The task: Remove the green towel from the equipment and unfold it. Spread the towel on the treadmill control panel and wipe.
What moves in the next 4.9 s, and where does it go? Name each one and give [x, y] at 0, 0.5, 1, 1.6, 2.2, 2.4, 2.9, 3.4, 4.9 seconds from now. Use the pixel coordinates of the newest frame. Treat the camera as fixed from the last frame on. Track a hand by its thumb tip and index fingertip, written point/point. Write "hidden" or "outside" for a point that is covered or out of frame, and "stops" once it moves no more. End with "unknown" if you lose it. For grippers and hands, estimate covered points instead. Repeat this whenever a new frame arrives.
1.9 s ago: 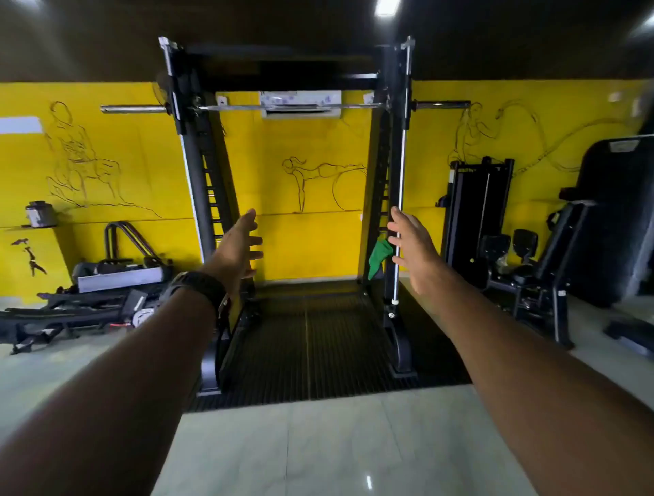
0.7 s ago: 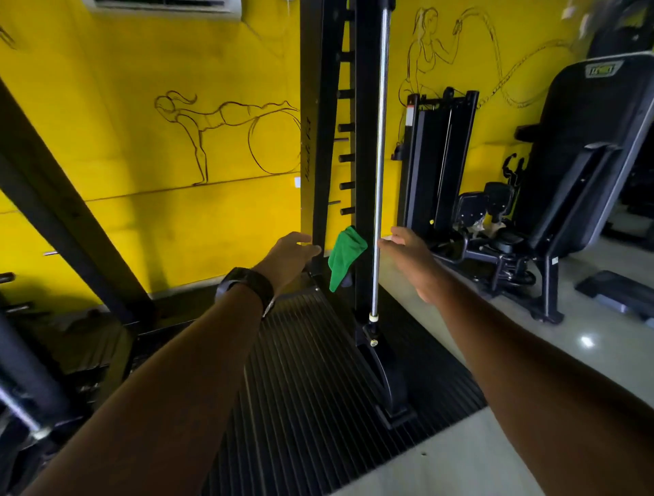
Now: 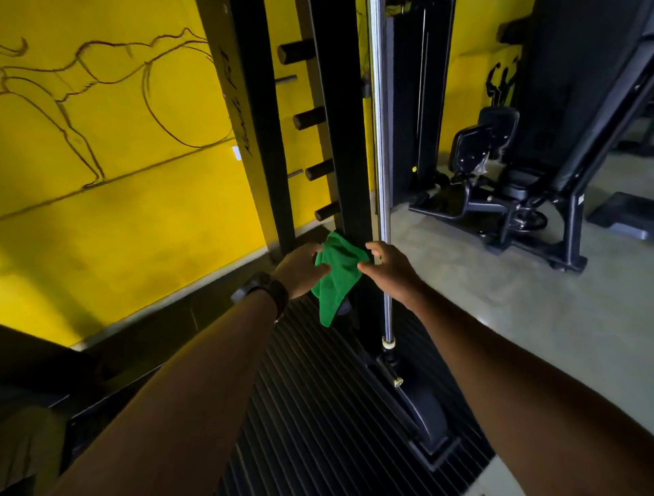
green and black towel: [336, 274] [334, 271] [333, 270] [293, 256] [80, 451] outside hidden hidden hidden
left hand: [330, 261]/[321, 243] [330, 239]/[327, 224] [335, 241]/[333, 237] [268, 216]/[261, 220] outside outside unknown
right hand: [360, 264]/[368, 244] [338, 248]/[354, 236] [342, 234]/[341, 229] [299, 204]/[308, 213] outside outside unknown

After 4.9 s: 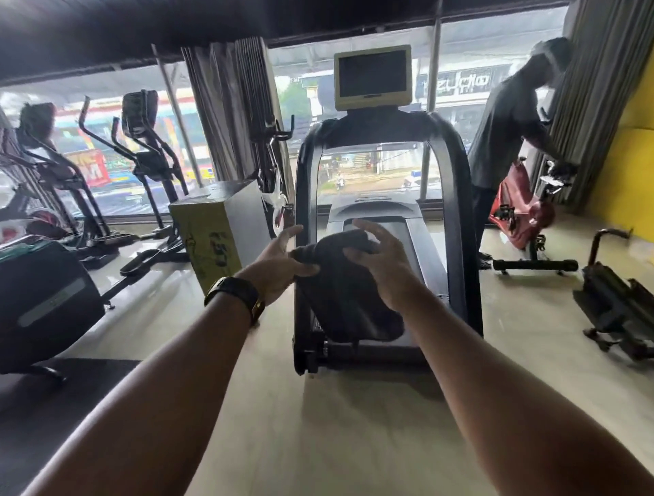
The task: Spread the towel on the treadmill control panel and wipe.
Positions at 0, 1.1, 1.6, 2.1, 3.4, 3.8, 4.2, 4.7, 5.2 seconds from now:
green and black towel: [345, 288] [363, 166] [372, 152] [375, 107] [407, 98] [408, 112] stops
left hand: [317, 275]/[307, 232] [359, 144]/[354, 145] [366, 147]/[364, 144] [362, 91]/[371, 100] [395, 103]/[397, 101] [396, 108]/[396, 111] stops
right hand: [345, 258]/[353, 228] [371, 157]/[371, 155] [375, 155]/[378, 145] [383, 105]/[381, 101] [410, 103]/[408, 96] [396, 117]/[404, 113] [398, 110]/[402, 112] stops

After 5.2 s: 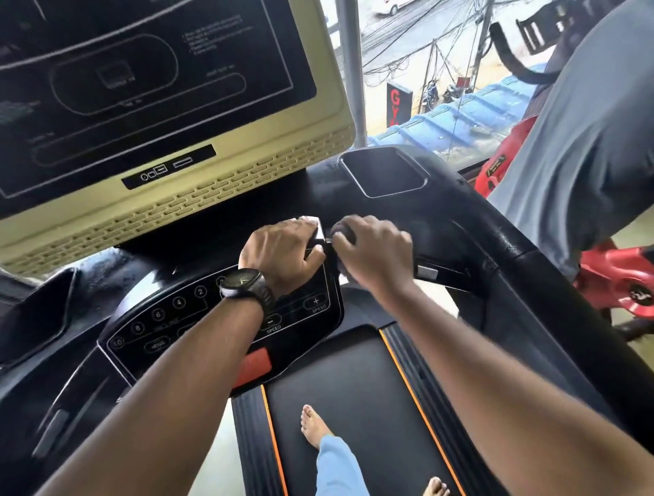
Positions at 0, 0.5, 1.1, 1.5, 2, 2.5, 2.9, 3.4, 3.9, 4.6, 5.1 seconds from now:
green and black towel: [349, 235] [364, 242] [358, 245] [356, 236] [367, 239] [369, 240] [370, 240] [366, 249] [389, 249] [388, 248] [375, 242]
right hand: [341, 234]/[345, 230] [343, 253]/[350, 239] [349, 226]/[355, 234] [343, 231]/[349, 237] [335, 248]/[344, 227] [335, 258]/[340, 233] [342, 254]/[353, 241] [353, 229]/[355, 230] [364, 269]/[373, 239] [356, 256]/[361, 229] [345, 260]/[354, 233]

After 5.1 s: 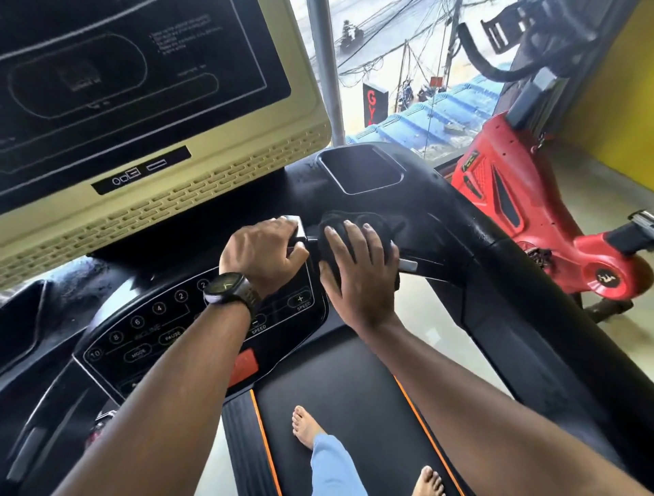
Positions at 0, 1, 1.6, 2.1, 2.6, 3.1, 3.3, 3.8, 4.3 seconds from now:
green and black towel: [356, 238] [358, 240] [378, 242] [387, 244] [389, 246] [391, 241] [377, 259] [359, 257] [327, 233]
right hand: [327, 258]/[335, 230] [344, 249]/[344, 233] [361, 271]/[367, 241] [375, 267]/[381, 224] [382, 245]/[383, 233] [371, 259]/[378, 247] [365, 228]/[366, 235] [341, 224]/[345, 234] [316, 229]/[327, 233]

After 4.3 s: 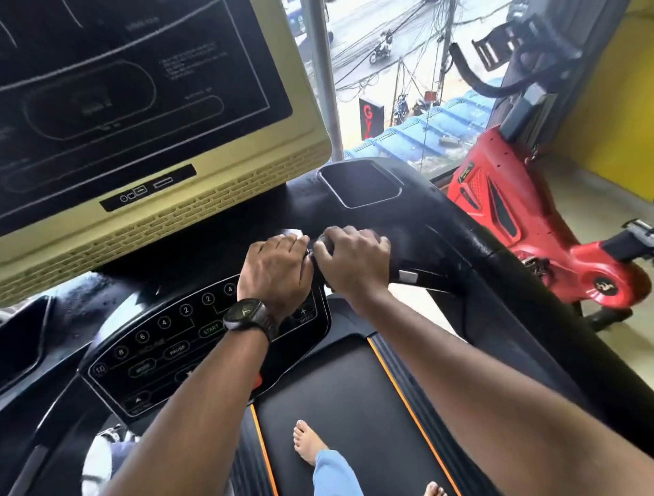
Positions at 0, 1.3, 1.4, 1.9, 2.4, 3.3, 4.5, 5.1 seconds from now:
green and black towel: [329, 245] [347, 249] [354, 250] [370, 254] [357, 255] [343, 250] [374, 253] [389, 255]
right hand: [319, 242]/[328, 245] [336, 248]/[337, 230] [343, 265]/[347, 238] [341, 264]/[354, 231] [330, 272]/[336, 242] [333, 264]/[339, 243] [368, 265]/[373, 249] [380, 275]/[388, 250]

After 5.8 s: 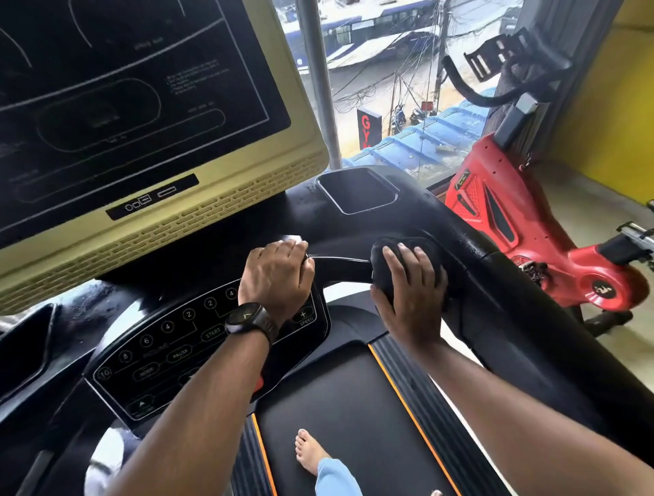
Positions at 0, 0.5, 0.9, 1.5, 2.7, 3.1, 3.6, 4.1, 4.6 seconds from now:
green and black towel: [403, 264] [377, 266] [353, 251] [343, 252] [327, 224] [311, 207] [313, 209] [313, 207] [337, 206]
left hand: [306, 259]/[301, 248] [306, 258]/[301, 248] [305, 258]/[301, 249] [306, 260]/[300, 250] [296, 244]/[299, 246] [304, 238]/[289, 233] [302, 239]/[289, 235] [302, 240]/[289, 249] [298, 237]/[283, 250]
right hand: [378, 282]/[393, 248] [350, 291]/[362, 256] [331, 263]/[340, 237] [322, 276]/[331, 237] [329, 239]/[327, 209] [307, 238]/[290, 208] [298, 226]/[287, 202] [309, 224]/[295, 198] [344, 236]/[316, 214]

